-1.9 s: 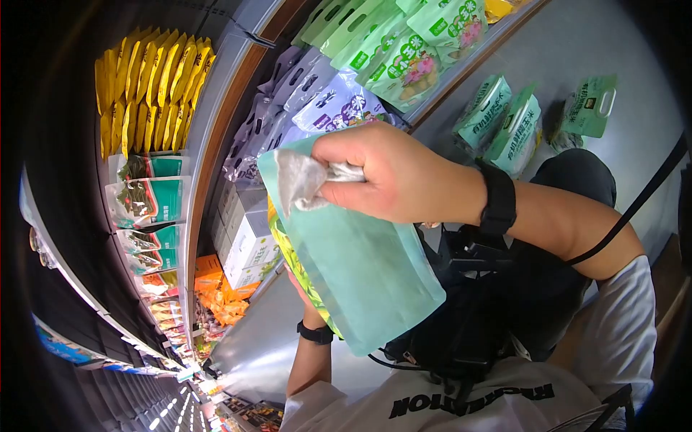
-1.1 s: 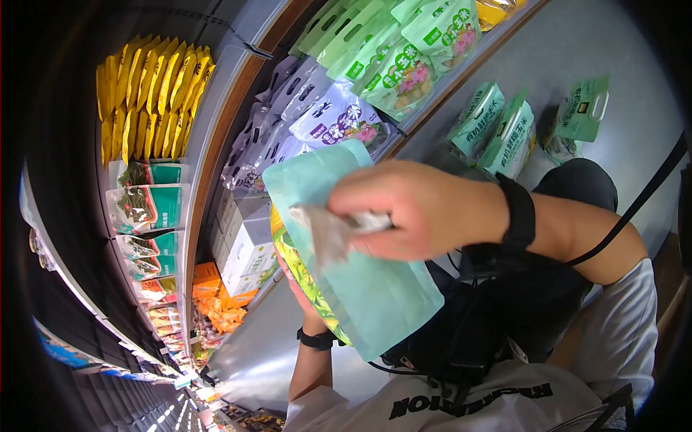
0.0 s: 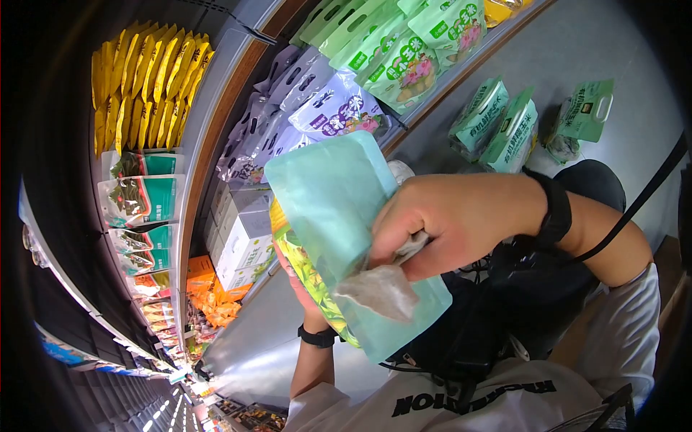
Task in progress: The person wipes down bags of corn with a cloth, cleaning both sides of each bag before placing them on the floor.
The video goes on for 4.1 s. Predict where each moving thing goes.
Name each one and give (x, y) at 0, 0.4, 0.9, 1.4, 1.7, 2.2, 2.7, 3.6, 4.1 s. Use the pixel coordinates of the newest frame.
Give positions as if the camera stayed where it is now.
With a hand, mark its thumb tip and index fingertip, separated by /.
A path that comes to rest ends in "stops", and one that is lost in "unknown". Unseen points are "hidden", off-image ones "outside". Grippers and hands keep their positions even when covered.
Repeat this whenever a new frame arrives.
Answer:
mint green bag of corn: hidden (362, 246) (358, 247) (352, 251) (337, 264) (309, 249) (345, 256) (348, 235) (338, 245)
white wiping cloth: (381, 287) (358, 126) (358, 195) (357, 200) (323, 214) (350, 317) (293, 189) (393, 212) (338, 138)
right hand: (408, 277)/(383, 269) (380, 164)/(361, 150) (386, 219)/(372, 206) (380, 217)/(364, 206) (349, 233)/(339, 218) (378, 308)/(367, 302) (325, 192)/(315, 184) (423, 221)/(408, 214) (370, 156)/(358, 151)

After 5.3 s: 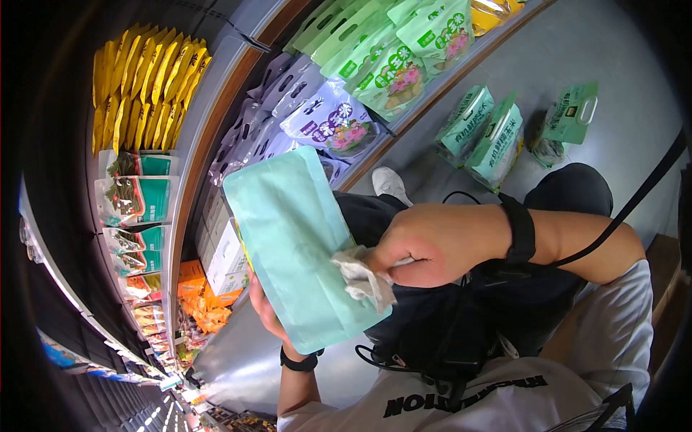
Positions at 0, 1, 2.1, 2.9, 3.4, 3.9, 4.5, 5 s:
mint green bag of corn: (303, 251) (307, 255) (307, 254) (330, 248) (327, 241) (334, 228) (347, 231) hidden
white wiping cloth: (363, 276) (342, 228) (352, 312) (309, 174) (361, 264) (371, 246) (328, 150) (349, 173)
left hand: (315, 293)/(272, 286) (318, 315)/(278, 296) (325, 325)/(280, 300) (335, 298)/(303, 291) (360, 328)/(313, 293) (367, 320)/(319, 282) (370, 328)/(322, 278) unknown
right hand: (397, 278)/(373, 280) (365, 249)/(356, 247) (397, 306)/(356, 322) (355, 188)/(313, 179) (410, 282)/(363, 286) (420, 266)/(373, 274) (370, 167)/(327, 158) (388, 197)/(360, 191)

